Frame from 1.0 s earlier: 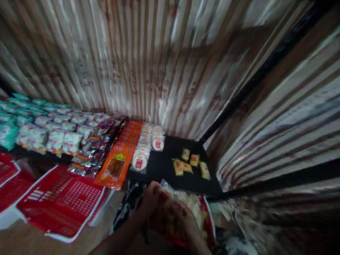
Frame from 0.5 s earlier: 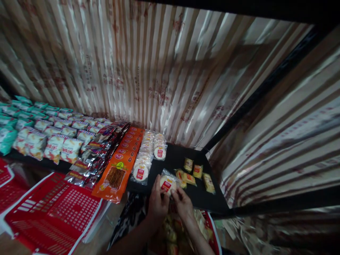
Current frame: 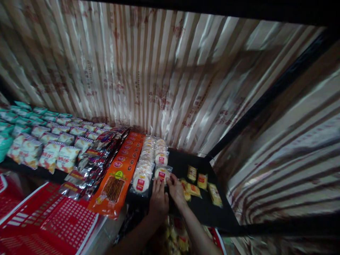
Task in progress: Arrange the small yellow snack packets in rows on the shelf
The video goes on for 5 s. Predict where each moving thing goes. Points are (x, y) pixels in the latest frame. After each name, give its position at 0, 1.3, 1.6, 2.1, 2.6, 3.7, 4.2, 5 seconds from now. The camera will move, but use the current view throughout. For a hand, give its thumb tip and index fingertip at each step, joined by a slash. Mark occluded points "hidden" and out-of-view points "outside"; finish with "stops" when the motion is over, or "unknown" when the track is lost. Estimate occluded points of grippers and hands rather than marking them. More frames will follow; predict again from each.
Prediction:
round white rice cracker packet: (162, 175) (160, 166) stops
round white rice cracker packet: hidden hidden hidden hidden hidden hidden (167, 248) (174, 225)
left hand: (165, 193)/(163, 181) (163, 184)/(162, 172) (163, 185)/(164, 177) (177, 238)/(183, 233) (169, 233)/(168, 231) (161, 240)/(160, 233) (157, 240)/(160, 247) (167, 223)/(167, 225)
right hand: (168, 178)/(166, 175) (165, 169)/(166, 164) (168, 184)/(167, 175) (200, 245)/(196, 233) (176, 252)/(167, 238) (174, 254)/(169, 244) outside/(168, 243) (180, 233)/(173, 224)

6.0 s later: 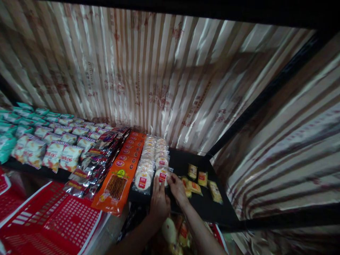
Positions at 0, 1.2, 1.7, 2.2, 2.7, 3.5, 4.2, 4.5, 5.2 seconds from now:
round white rice cracker packet: (163, 176) (161, 169) (161, 169) (161, 169) (161, 169) (161, 169) (161, 169) (161, 169) hidden
round white rice cracker packet: hidden hidden hidden hidden (181, 232) (166, 214) (166, 184) (162, 177) (161, 173)
left hand: (164, 200)/(163, 180) (162, 191)/(162, 176) (170, 233)/(176, 224) (166, 248)/(172, 232) (172, 231)/(175, 228) (164, 214)/(166, 208) (163, 209)/(166, 192) (164, 203)/(165, 187) (161, 193)/(162, 182)
right hand: (168, 177)/(166, 175) (168, 169)/(169, 166) (177, 224)/(171, 216) (174, 240)/(174, 229) unknown

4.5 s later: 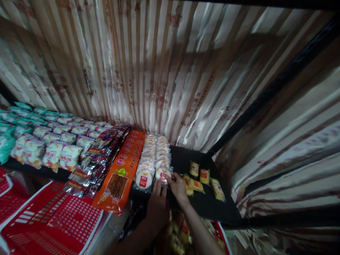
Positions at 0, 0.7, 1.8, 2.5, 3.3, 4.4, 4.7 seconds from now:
round white rice cracker packet: hidden hidden hidden (206, 246) (193, 241) (169, 201) (165, 187)
left hand: (165, 201)/(166, 186) (162, 192)/(163, 180) outside outside (183, 249)/(183, 238) (161, 209)/(165, 196) (159, 209)/(165, 195)
right hand: (168, 176)/(168, 176) (167, 173)/(168, 170) outside/(215, 250) (209, 254)/(212, 244) (197, 248)/(195, 231) (173, 205)/(172, 203) (169, 190)/(168, 190)

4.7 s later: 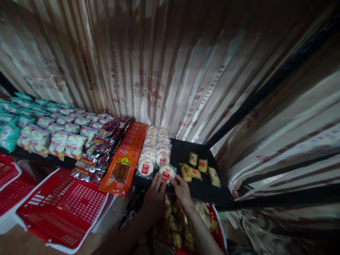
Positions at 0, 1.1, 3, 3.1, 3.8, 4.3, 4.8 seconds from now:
round white rice cracker packet: (166, 174) (162, 165) (160, 164) (161, 166) (161, 164) stops
left hand: (161, 193)/(166, 181) (147, 178)/(147, 167) (159, 168)/(157, 157) (159, 167)/(157, 156) (160, 167)/(157, 155) (159, 168)/(156, 156) (156, 167)/(154, 156)
right hand: (170, 177)/(169, 177) (165, 169)/(171, 163) unknown

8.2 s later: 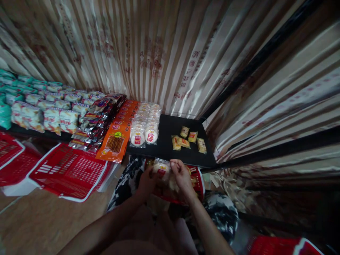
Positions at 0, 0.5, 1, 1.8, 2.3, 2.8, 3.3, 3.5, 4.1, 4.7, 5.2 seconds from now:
round white rice cracker packet: (161, 171) (160, 158) (155, 142) (152, 140) stops
round white rice cracker packet: hidden hidden hidden hidden hidden (179, 184) (179, 184) (177, 184) (177, 176) (156, 162) (148, 161)
left hand: (158, 174)/(157, 169) (154, 162)/(153, 154) (146, 156)/(149, 145) (142, 153)/(144, 143) (141, 154)/(144, 144) (167, 193)/(173, 191) (169, 196)/(175, 195) (169, 195)/(175, 194) (166, 184)/(170, 182) (149, 163)/(149, 162) (143, 160)/(147, 160)
right hand: (172, 164)/(171, 163) (165, 159)/(167, 157) (159, 142)/(162, 142) (157, 138)/(159, 140) (158, 142)/(161, 140) (180, 186)/(186, 182) (183, 192)/(184, 192) (187, 191)/(187, 192) (185, 175)/(184, 175) (161, 167)/(162, 167) (153, 167)/(151, 158)

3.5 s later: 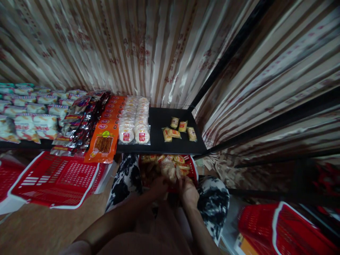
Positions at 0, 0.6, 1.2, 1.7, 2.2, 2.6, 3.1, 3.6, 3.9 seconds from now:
round white rice cracker packet: (172, 174) (170, 167) (148, 156) (139, 157) (129, 143) (128, 139) (128, 137) stops
left hand: (165, 186)/(170, 183) (161, 176)/(165, 173) (140, 158)/(141, 157) (133, 157)/(138, 156) (123, 147)/(122, 136) (127, 153)/(125, 142) (126, 151)/(128, 143) stops
right hand: (182, 179)/(182, 180) (178, 165)/(177, 165) (153, 161)/(155, 160) (145, 162)/(142, 153) (132, 147)/(132, 148) (132, 143)/(133, 142) (135, 140)/(136, 134) (145, 139)/(148, 131) (144, 137)/(149, 129)

